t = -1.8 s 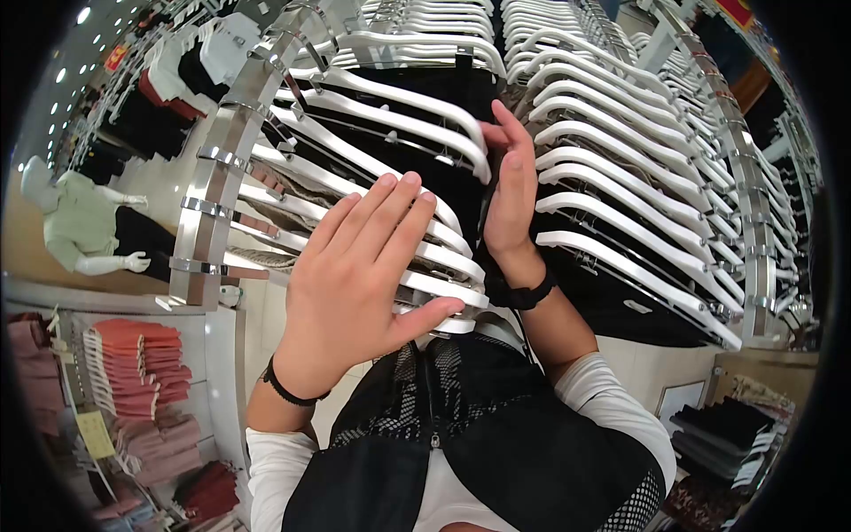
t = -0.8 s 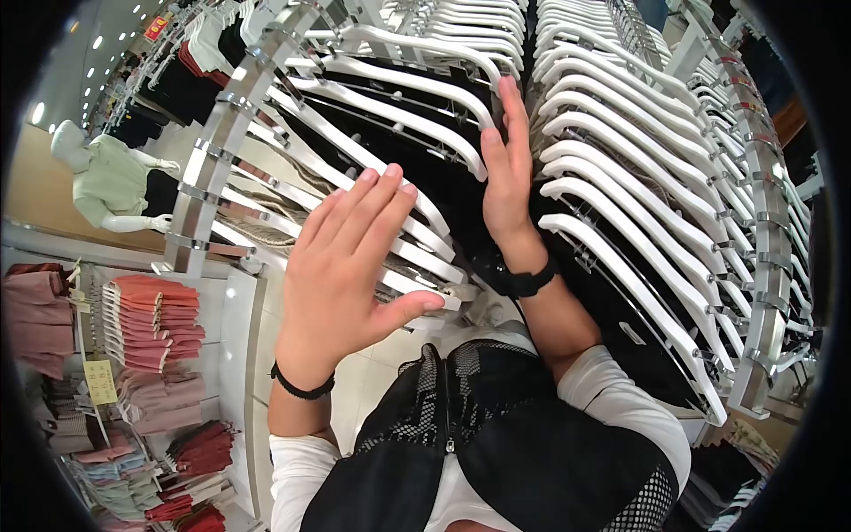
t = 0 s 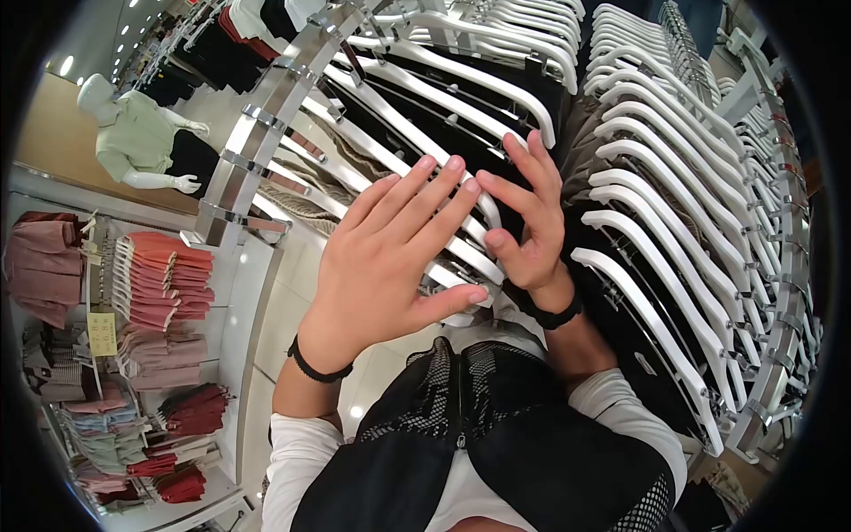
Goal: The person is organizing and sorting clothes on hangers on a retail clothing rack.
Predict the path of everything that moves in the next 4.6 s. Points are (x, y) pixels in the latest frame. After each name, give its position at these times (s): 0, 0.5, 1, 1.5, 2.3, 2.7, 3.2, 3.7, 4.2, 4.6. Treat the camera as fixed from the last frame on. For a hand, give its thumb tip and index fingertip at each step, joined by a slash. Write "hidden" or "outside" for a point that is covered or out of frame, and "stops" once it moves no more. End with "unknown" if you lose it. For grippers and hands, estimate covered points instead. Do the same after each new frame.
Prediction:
beige trousers on white hanger: (314, 239) (314, 239) (314, 239) (314, 239) (314, 239) (340, 268) (317, 252) (313, 241) (324, 237) (336, 237)
left hand: (487, 294)/(470, 180) (489, 293)/(468, 177) (487, 288)/(467, 178) (444, 300)/(436, 255) (285, 287)/(254, 280) (227, 221)/(215, 197) (224, 167)/(255, 139) (226, 167)/(253, 138) (242, 181)/(256, 149) (249, 194)/(255, 165)
right hand: (481, 233)/(480, 176) (481, 239)/(480, 174) (501, 192)/(500, 147) (504, 221)/(513, 168) (498, 347)/(458, 270) (472, 321)/(467, 269) (479, 350)/(506, 283) (443, 367)/(521, 289) (416, 344)/(491, 299) (435, 320)/(495, 286)

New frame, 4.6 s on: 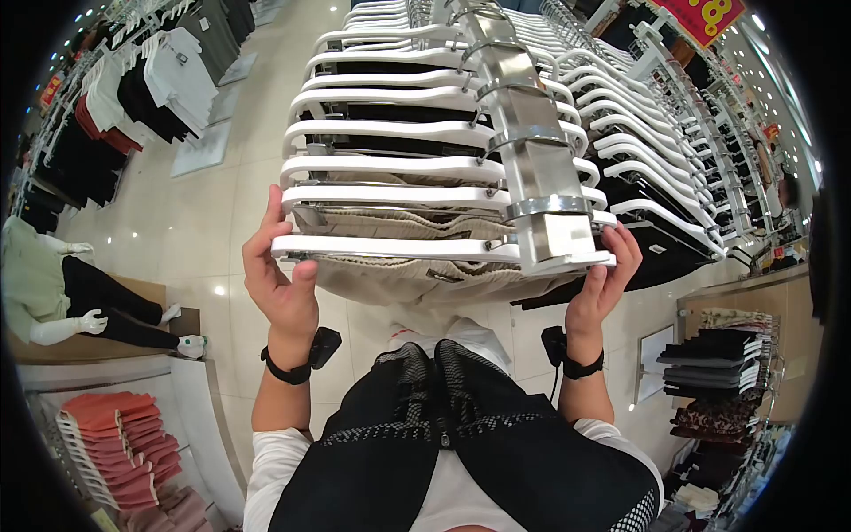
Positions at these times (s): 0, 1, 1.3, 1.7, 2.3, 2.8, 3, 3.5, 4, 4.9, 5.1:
black shorts on white hanger: (652, 245) (652, 245) (652, 245) (655, 252) (659, 249) (666, 248) (679, 248) (658, 254) (591, 250) (622, 272) (628, 268)
beige trousers on white hanger: (436, 266) (462, 276) stops
left hand: (309, 256)/(285, 217) (572, 331)/(584, 314) (585, 304)/(585, 281) (582, 254)/(567, 228) (576, 243)/(561, 204) (577, 240)/(555, 214) (583, 248)/(557, 231) (573, 284)/(548, 275) (542, 317)/(529, 311) (556, 332)/(563, 322) (574, 321)/(576, 313)
right hand: (600, 265)/(608, 227) (664, 292)/(673, 267) (683, 291)/(693, 274) (683, 284)/(705, 275) (700, 275)/(707, 265) (707, 264)/(687, 238) (708, 260)/(691, 229) (701, 250)/(686, 235) (616, 296)/(612, 281) (637, 329)/(621, 323) (646, 321)/(630, 313)

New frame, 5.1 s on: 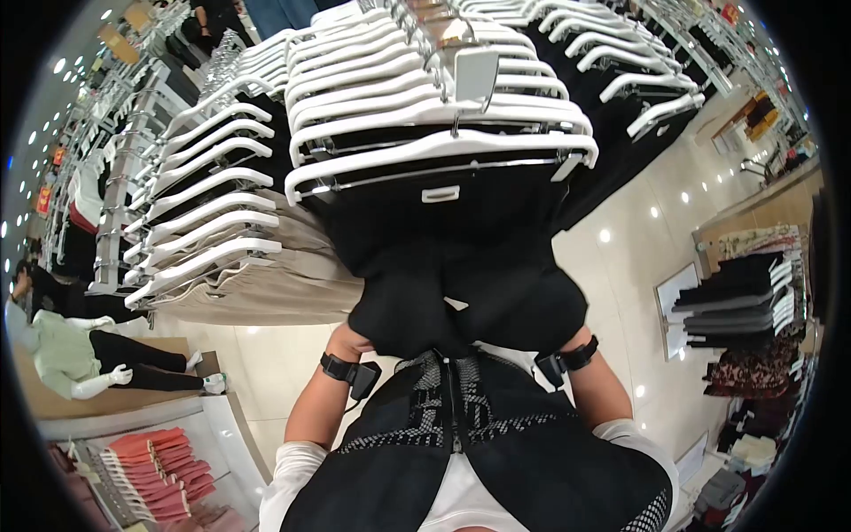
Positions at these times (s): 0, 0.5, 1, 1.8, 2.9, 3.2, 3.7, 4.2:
black shorts on white hanger: (448, 229) (466, 222) (475, 229) (460, 226) (470, 223) (447, 203) (481, 177) (476, 177)
left hand: (392, 309)/(414, 297) (417, 298)/(447, 277) (444, 321)/(468, 294) (417, 309)/(444, 286) (363, 259)/(373, 256) (349, 245)/(360, 234) (355, 272)/(316, 254) (341, 189)/(323, 148)
right hand: (535, 290)/(511, 282) (542, 267)/(513, 271) (562, 258)/(538, 268) (543, 254)/(516, 263) (544, 278)/(541, 272) (587, 215)/(587, 200) (598, 157)/(594, 107) (570, 125)/(564, 87)

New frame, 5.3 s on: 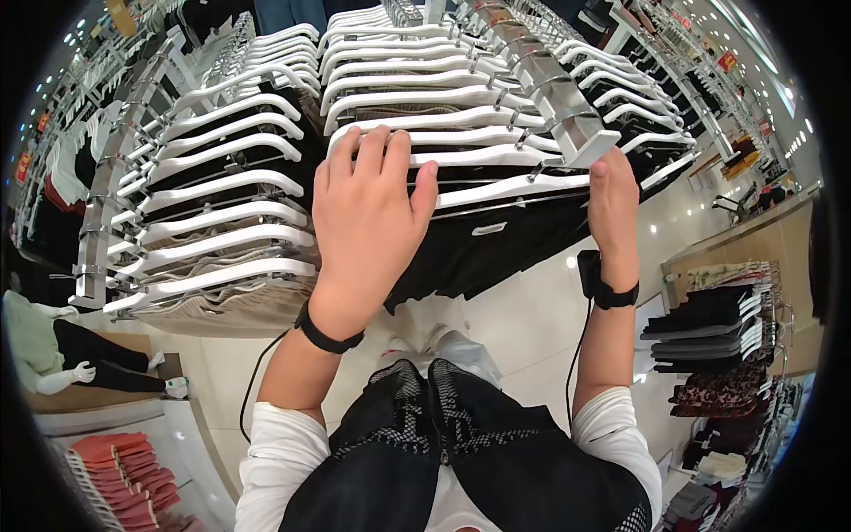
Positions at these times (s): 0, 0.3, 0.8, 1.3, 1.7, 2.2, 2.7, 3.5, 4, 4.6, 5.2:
black shorts on white hanger: (487, 231) (486, 232) (494, 231) (515, 223) (528, 219) (508, 225) (492, 233) (508, 228) (535, 225) (538, 223) (542, 233)
black shorts on white hanger: (479, 165) (479, 165) (479, 165) (479, 165) (479, 165) (479, 171) (470, 174) (485, 172) (499, 179) (504, 208) (506, 187)
left hand: (419, 166)/(403, 135) (419, 168)/(406, 138) (428, 164)/(406, 146) (434, 145)/(405, 141) (343, 160)/(345, 135) (343, 172)/(336, 142) (348, 166)/(341, 139) (370, 180)/(364, 137) (419, 184)/(410, 150) (413, 175)/(388, 163) (417, 178)/(401, 156)
right hand: (592, 155)/(583, 137) (591, 151)/(583, 137) (597, 158)/(590, 133) (609, 165)/(595, 134) (616, 174)/(602, 136) (603, 155)/(594, 148) (588, 164)/(576, 166) (593, 165)/(574, 155) (604, 216)/(593, 176) (613, 254)/(610, 237) (610, 230)/(606, 224)

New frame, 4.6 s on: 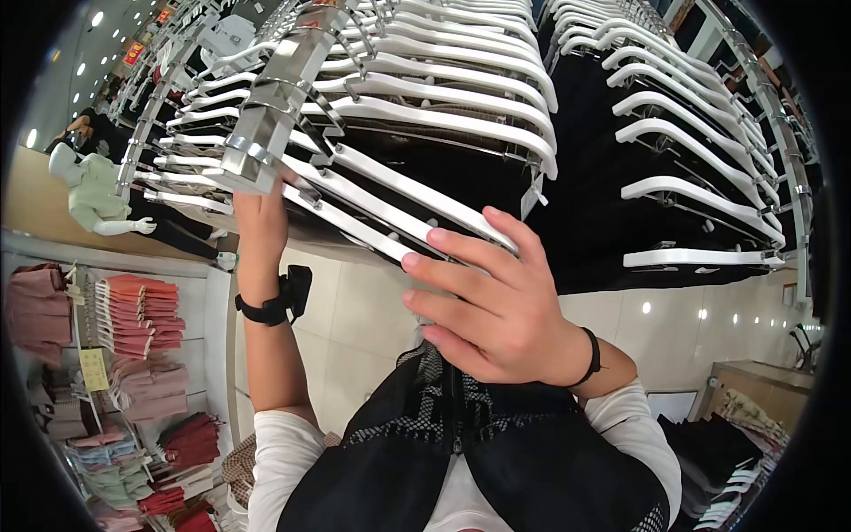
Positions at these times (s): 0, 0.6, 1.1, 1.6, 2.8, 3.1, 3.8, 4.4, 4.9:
black shorts on white hanger: (356, 239) (356, 252) (340, 258) (324, 251) (323, 244) (325, 243) (358, 251) (347, 250) (330, 242)
black shorts on white hanger: (375, 210) (380, 189) (369, 181) (359, 171) (371, 165) (372, 166) (380, 174) (378, 180) (368, 181)
left hand: (274, 163)/(280, 146) (270, 167)/(278, 144) (269, 175)/(273, 138) (274, 188)/(259, 146) (264, 187)/(258, 154) (270, 189)/(264, 153) (284, 182)/(272, 150) (285, 189)/(274, 154) (292, 181)/(278, 155)
right hand: (436, 327)/(417, 302) (449, 295)/(432, 283) (461, 284)/(437, 273) (475, 237)/(461, 178) (489, 209)/(494, 173) (487, 211)/(490, 173) (458, 240)/(473, 179) (472, 254)/(451, 226) (473, 239)/(467, 219)

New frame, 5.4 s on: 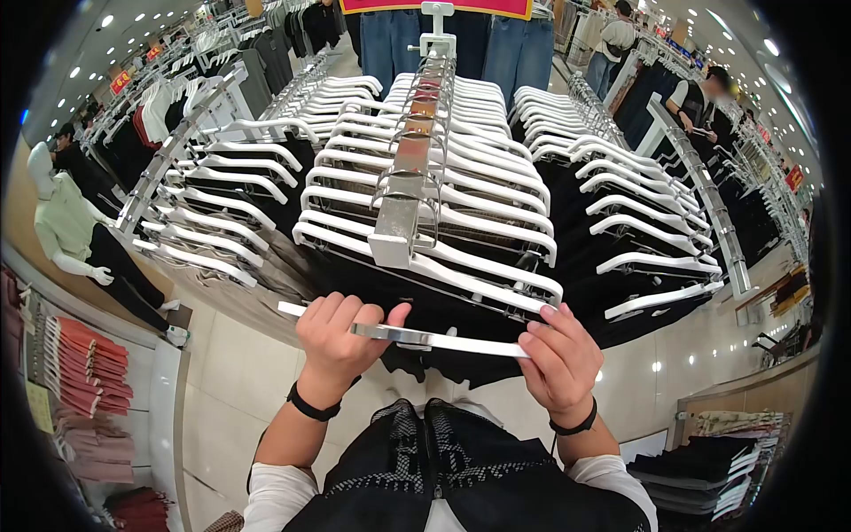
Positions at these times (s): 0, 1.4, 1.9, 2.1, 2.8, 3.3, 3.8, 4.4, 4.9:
black shorts on white hanger: (412, 350) (343, 394) (365, 383) (358, 389) (387, 446) (377, 444) (300, 400) (277, 379) (297, 362)
black shorts on white hanger: (425, 282) (408, 324) (375, 368) (365, 375) (389, 428) (379, 426) (306, 385) (295, 367) (299, 350)
black shorts on white hanger: (431, 251) (431, 251) (431, 251) (431, 251) (419, 280) (427, 290) (432, 321) (409, 405) (480, 387)
left hand: (395, 302)/(367, 325) (336, 326)/(298, 299) (376, 327)/(342, 336) (324, 325)/(315, 343) (310, 392)/(306, 410) (311, 392)/(307, 405) (263, 347)/(257, 355) (238, 338)/(235, 347) (232, 318)/(224, 332)
right hand: (514, 345)/(523, 335) (503, 355)/(533, 351) (443, 419)/(462, 397) (478, 430)/(487, 377) (492, 285)/(498, 244) (520, 274)/(531, 240) (542, 339)/(553, 331) (509, 471)/(521, 476) (605, 436)/(616, 434)

